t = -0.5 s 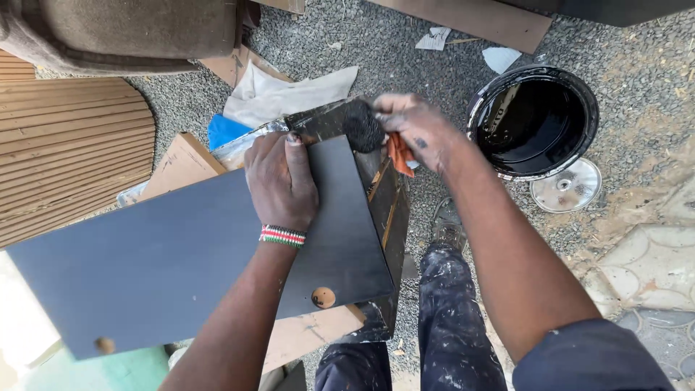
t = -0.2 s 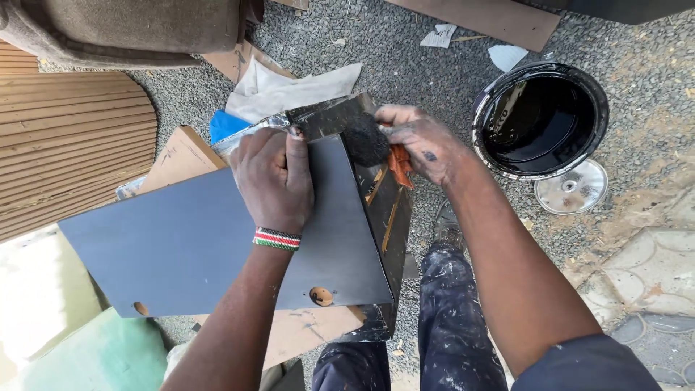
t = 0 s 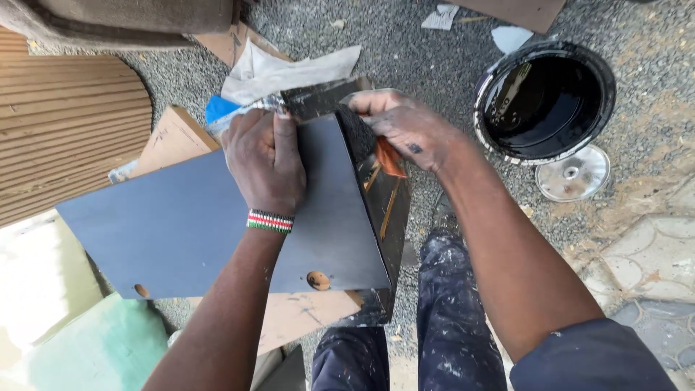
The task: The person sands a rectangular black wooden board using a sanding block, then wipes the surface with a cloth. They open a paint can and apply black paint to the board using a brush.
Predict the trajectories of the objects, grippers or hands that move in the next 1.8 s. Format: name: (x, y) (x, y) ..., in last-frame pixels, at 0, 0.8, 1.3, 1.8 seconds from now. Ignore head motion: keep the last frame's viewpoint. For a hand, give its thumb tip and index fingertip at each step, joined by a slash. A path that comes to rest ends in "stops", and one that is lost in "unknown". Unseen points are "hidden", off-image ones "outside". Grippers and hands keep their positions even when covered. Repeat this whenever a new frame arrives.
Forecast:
rectangular black wooden board: (223, 217) (215, 216) (193, 228) (204, 229)
paint-soaked black and orange cloth pad: (369, 139) (392, 189) (332, 133) (408, 145)
left hand: (279, 110)/(291, 138) (280, 118)/(301, 130) (273, 120)/(287, 153) (273, 116)/(290, 144)
right hand: (376, 131)/(353, 116) (368, 148)/(367, 155) (339, 133)/(343, 124) (406, 156)/(406, 135)

